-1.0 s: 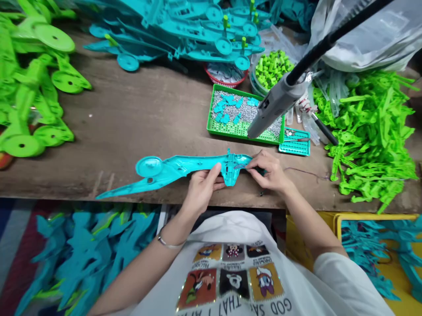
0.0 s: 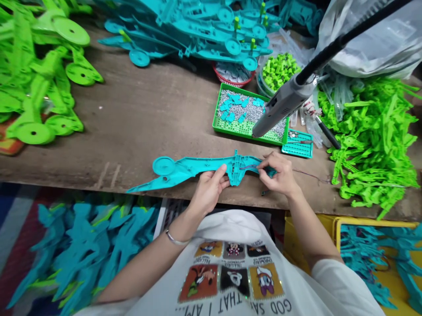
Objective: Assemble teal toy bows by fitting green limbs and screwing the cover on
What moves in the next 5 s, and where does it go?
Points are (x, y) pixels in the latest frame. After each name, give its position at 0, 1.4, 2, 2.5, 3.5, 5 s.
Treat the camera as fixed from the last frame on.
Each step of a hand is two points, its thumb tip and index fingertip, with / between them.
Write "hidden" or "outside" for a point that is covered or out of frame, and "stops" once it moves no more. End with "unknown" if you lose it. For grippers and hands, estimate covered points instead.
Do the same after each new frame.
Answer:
thin red wire with LEDs: (260, 167) (256, 170) (250, 173) (249, 169) (240, 172) (233, 170)
left hand: (229, 165)/(233, 167) (231, 168)/(237, 171) (232, 178)/(228, 173) (229, 173)/(226, 173) (213, 171)/(219, 172) (211, 179)/(216, 174)
right hand: (261, 170)/(260, 172) (258, 173)/(256, 176) (253, 175)/(251, 177) (252, 170)/(248, 171) (244, 173)/(240, 173) (243, 171)/(240, 164)

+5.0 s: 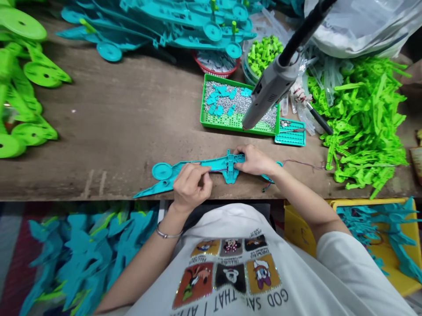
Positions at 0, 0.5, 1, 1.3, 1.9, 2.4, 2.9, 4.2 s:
teal toy bow body: (229, 165) (231, 165) (231, 165) (231, 166) (244, 165) (252, 163) stops
thin red wire with LEDs: (228, 165) (233, 165) (234, 165) (233, 164) (221, 159) (228, 159) (236, 153) (221, 161)
left hand: (205, 176)/(210, 171) (194, 167)/(197, 161) (203, 162)/(204, 158) (199, 163)/(201, 159) (148, 151)/(139, 149) (188, 157)/(186, 153) (80, 71)/(55, 84) (181, 151)/(169, 147)
right hand: (237, 165)/(233, 159) (272, 163)/(270, 161) (262, 169)/(266, 172) (256, 162)/(258, 164) (259, 154)/(256, 154) (201, 169)/(194, 148) (226, 153)/(218, 149) (214, 159)/(206, 155)

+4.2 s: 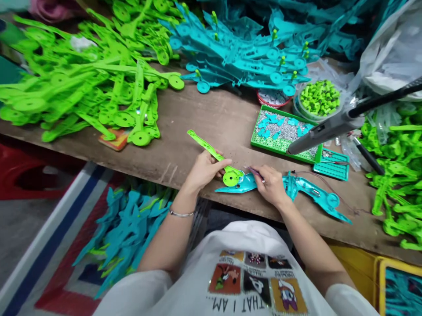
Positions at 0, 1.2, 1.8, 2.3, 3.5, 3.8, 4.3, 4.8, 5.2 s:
thin red wire with LEDs: (260, 176) (261, 179) (260, 178) (258, 178) (257, 177) (259, 178) (261, 178) (265, 180) (269, 180)
green bow limb with round hub: (216, 158) (167, 117) (180, 126) stops
green bow limb with round hub: hidden hidden (151, 32) (168, 105) (170, 125) stops
green bow limb with round hub: hidden hidden hidden hidden outside (219, 148) (217, 144) (186, 137) (227, 165)
left hand: (234, 161)/(223, 156) (180, 115)/(172, 106) (170, 40)/(161, 42) (180, 136)/(190, 126) (108, 87)/(125, 99) (220, 171)/(219, 170) (226, 140)/(222, 129) (194, 141)/(193, 132) (227, 174)/(239, 175)
right hand: (255, 173)/(249, 168) (256, 175)/(250, 169) (256, 176)/(250, 169) (256, 176)/(251, 170) (255, 176)/(250, 170) (255, 176)/(250, 171) (257, 176)/(251, 171) (261, 178)/(256, 173) (264, 178)/(258, 172)

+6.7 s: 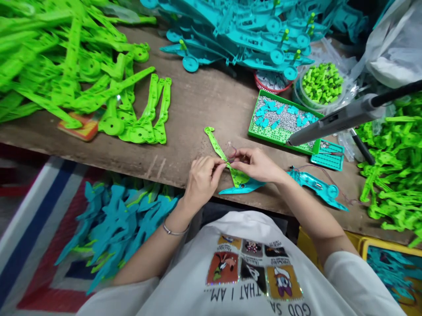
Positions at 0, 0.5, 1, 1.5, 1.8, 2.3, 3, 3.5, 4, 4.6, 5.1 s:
thin red wire with LEDs: (236, 158) (237, 158) (236, 159) (235, 161) (234, 162) (233, 163) (232, 167) (223, 169) (228, 168) (236, 170) (240, 172)
left hand: (224, 166)/(222, 167) (217, 168)/(218, 162) (219, 166)/(216, 154) (226, 160)/(223, 154) (225, 161)/(222, 156) (230, 166)/(223, 156) (229, 167)/(225, 156) (231, 168)/(225, 155) (232, 168)/(224, 156) (232, 167)/(220, 152) (232, 167)/(216, 150)
right hand: (230, 166)/(228, 161) (232, 161)/(232, 164) (231, 162)/(230, 165) (230, 163)/(232, 165) (232, 164)/(232, 166) (232, 165)/(232, 165) (235, 169)/(228, 167) (233, 177)/(226, 165) (241, 178)/(233, 176) (250, 179)/(244, 178) (258, 178)/(254, 181)

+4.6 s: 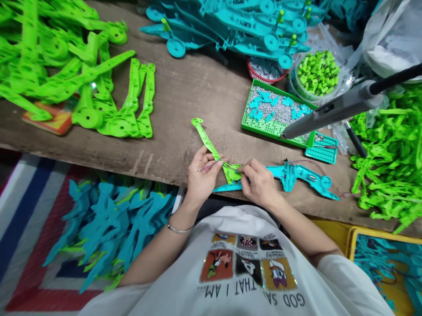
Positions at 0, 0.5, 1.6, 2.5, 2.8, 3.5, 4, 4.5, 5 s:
teal toy bow body: (288, 176) (288, 176) (289, 175) (292, 173) (292, 173) (290, 172) (289, 172) (279, 175) (279, 175)
thin red wire with LEDs: (229, 165) (234, 166) (241, 166) (247, 167) (247, 167) (252, 170) (252, 169) (224, 158) (214, 147)
left hand: (225, 162)/(212, 146) (225, 162)/(208, 144) (244, 186)/(250, 168) (245, 184)/(250, 167) (244, 185)/(250, 171) (244, 185)/(251, 171) (244, 186)/(252, 171) (229, 194)/(238, 183) (209, 168)/(217, 161)
right hand: (244, 174)/(238, 173) (252, 173)/(248, 175) (252, 170)/(247, 173) (261, 169)/(253, 169) (260, 170)/(255, 172) (274, 170)/(267, 170) (274, 171)/(266, 172) (234, 160)/(225, 157) (213, 145)/(208, 146)

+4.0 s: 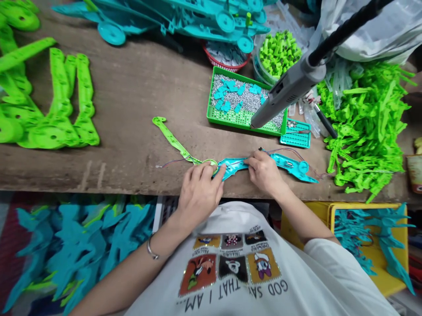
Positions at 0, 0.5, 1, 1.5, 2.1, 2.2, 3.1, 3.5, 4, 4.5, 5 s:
teal toy bow body: (264, 162) (254, 167) stops
thin red wire with LEDs: (228, 165) (188, 157) (178, 147) (181, 146) (180, 146) (180, 145) (178, 145) (176, 144) (176, 143) (180, 145) (179, 145)
left hand: (220, 184)/(227, 167) (202, 194)/(210, 182) (176, 171)/(184, 161) (174, 171)/(185, 157) (173, 170)/(188, 154) (173, 170)/(188, 155) (178, 170)/(190, 155) stops
right hand: (251, 164)/(243, 166) (199, 158)/(190, 156) (176, 144)/(171, 146) (178, 144)/(170, 139) (175, 140)/(171, 139) (174, 135)/(167, 136) (180, 136)/(176, 141) (170, 137)/(165, 146) (177, 133)/(158, 139) (171, 136)/(170, 137) (172, 137)/(172, 138)

